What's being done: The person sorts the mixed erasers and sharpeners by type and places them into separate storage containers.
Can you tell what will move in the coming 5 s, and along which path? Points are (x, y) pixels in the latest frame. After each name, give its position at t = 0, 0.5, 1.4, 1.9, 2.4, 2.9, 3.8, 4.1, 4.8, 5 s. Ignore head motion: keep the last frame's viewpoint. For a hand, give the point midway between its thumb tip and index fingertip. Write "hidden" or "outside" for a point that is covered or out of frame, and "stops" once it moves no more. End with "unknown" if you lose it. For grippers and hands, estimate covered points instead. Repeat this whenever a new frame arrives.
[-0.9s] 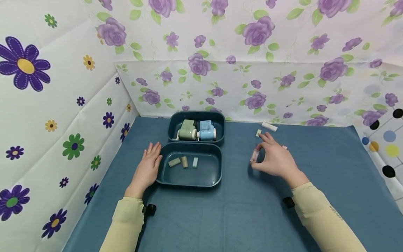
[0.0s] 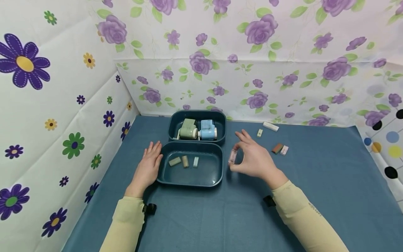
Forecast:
pink patterned eraser: (232, 157) (218, 159) (210, 162) (207, 162) (213, 162) (216, 163) stops
right hand: (229, 159) (216, 159) (208, 163) (205, 162) (203, 159) (204, 157) (227, 150) (237, 148) (259, 148) (264, 149)

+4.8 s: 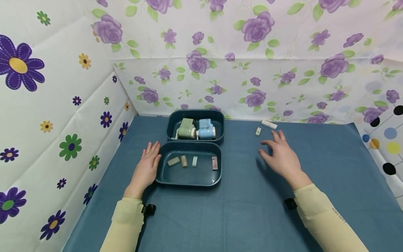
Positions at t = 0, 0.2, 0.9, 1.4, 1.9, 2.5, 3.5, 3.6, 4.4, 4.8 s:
right hand: (257, 147) (263, 148) (279, 148) (280, 148) (280, 148) (280, 148) (281, 148) stops

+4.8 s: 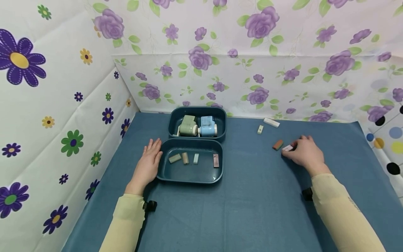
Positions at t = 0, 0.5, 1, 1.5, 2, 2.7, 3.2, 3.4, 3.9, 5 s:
small pale pink eraser: (287, 148) (287, 150) (274, 149) (261, 149) (242, 153) (220, 159) (209, 164) (208, 163) (209, 165) (210, 167)
right hand: (284, 150) (283, 152) (269, 151) (257, 152) (239, 155) (217, 161) (207, 164) (206, 163) (207, 161) (236, 145)

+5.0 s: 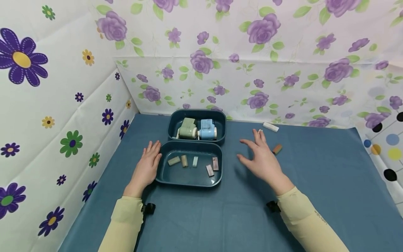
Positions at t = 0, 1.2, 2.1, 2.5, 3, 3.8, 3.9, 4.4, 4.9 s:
right hand: (236, 148) (263, 149) (275, 150) stops

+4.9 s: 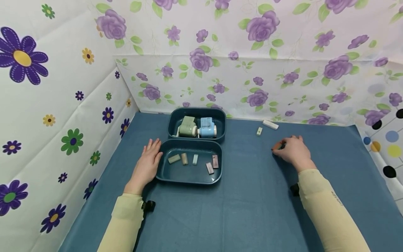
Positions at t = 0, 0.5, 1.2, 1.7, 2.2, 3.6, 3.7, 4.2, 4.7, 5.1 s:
brown eraser: (277, 146) (277, 146) (277, 146) (277, 146) (277, 146) (237, 147) (234, 148) (226, 153) (219, 156) (216, 159)
right hand: (273, 148) (274, 148) (274, 148) (274, 148) (274, 147) (233, 149) (232, 149) (223, 155) (216, 157) (213, 160)

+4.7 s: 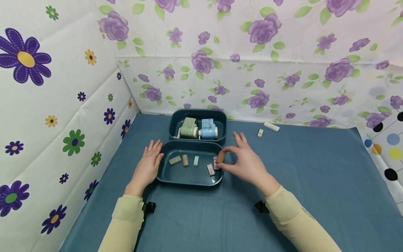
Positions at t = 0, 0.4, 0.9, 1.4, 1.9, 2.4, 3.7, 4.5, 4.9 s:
brown eraser: (220, 157) (217, 160) (210, 164) (206, 165) (204, 166) (203, 167) (204, 168) stops
right hand: (218, 159) (214, 161) (208, 164) (204, 166) (202, 166) (201, 166) (202, 163) (214, 154) (227, 151)

